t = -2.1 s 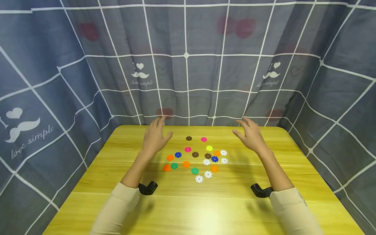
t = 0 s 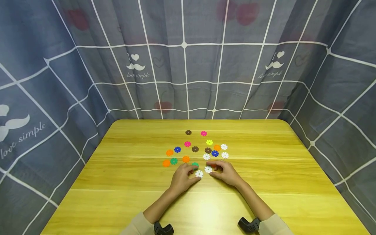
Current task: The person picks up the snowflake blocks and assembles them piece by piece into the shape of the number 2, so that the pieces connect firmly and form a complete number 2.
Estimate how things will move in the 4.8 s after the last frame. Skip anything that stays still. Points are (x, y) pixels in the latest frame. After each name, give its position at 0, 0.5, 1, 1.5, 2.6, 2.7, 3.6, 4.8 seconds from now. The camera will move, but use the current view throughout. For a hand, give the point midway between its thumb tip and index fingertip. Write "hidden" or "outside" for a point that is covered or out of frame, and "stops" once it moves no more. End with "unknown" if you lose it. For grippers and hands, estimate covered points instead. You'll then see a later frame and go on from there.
white snowflake block: (199, 174) (199, 174) (199, 174) (198, 173) (197, 170) (197, 170) (196, 160) (198, 164)
white snowflake block: (208, 169) (208, 170) (208, 171) (208, 172) (210, 171) (210, 171) (207, 158) (205, 163)
left hand: (199, 175) (199, 176) (199, 176) (198, 175) (196, 172) (196, 171) (194, 161) (195, 165)
right hand: (208, 170) (207, 171) (207, 172) (207, 172) (207, 173) (208, 172) (206, 160) (205, 167)

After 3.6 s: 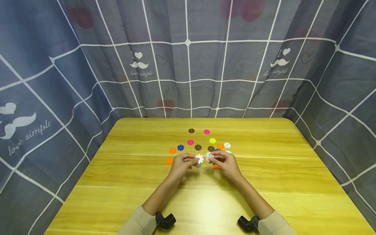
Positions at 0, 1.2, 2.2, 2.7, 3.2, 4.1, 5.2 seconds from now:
white snowflake block: (199, 159) (201, 163) (201, 167) (201, 165) (200, 164) (199, 164) (197, 165)
white snowflake block: (210, 157) (208, 162) (208, 165) (207, 164) (206, 162) (205, 164) (203, 165)
left hand: (197, 160) (198, 164) (199, 167) (200, 166) (199, 165) (202, 168) (201, 168)
right hand: (210, 159) (208, 165) (207, 169) (207, 167) (207, 165) (208, 167) (216, 167)

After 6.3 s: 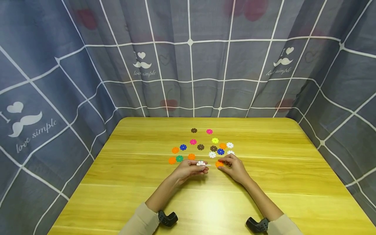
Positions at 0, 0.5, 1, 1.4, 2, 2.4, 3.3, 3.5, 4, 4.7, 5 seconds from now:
orange snowflake block: (219, 164) (220, 164) (217, 162) (213, 161) (212, 162) (212, 162) (211, 165) (210, 165) (209, 166) (210, 162) (210, 162)
right hand: (218, 166) (218, 166) (217, 163) (214, 162) (213, 162) (213, 163) (211, 166) (211, 167) (211, 168) (218, 156) (228, 151)

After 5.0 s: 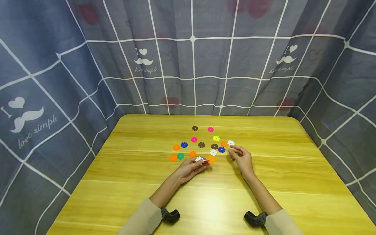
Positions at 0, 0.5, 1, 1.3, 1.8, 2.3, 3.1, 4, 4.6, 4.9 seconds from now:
white snowflake block: (232, 151) (232, 151) (232, 151) (232, 151) (230, 153) (229, 152) (226, 155) (223, 157) (218, 159) (218, 159)
right hand: (229, 149) (234, 149) (232, 152) (231, 152) (230, 154) (229, 154) (226, 157) (222, 160) (218, 163) (218, 163)

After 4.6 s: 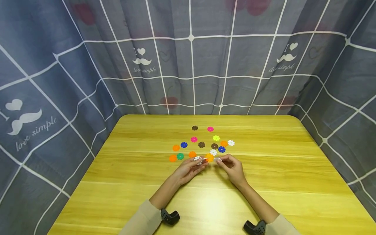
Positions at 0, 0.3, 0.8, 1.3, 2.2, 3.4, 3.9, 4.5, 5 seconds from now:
white snowflake block: (198, 159) (198, 160) (199, 161) (199, 161) (200, 162) (198, 169) stops

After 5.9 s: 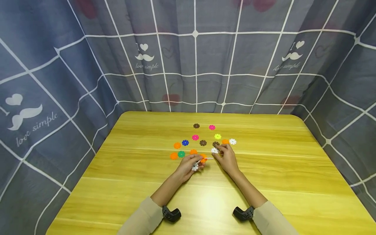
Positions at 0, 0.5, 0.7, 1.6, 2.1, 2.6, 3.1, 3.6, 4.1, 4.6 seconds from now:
white snowflake block: (214, 150) (214, 151) (215, 152) (215, 157) (215, 161) (214, 163) (213, 162) (212, 164) (211, 163) (210, 162)
right hand: (213, 151) (213, 153) (213, 153) (216, 157) (216, 161) (216, 162) (215, 162) stops

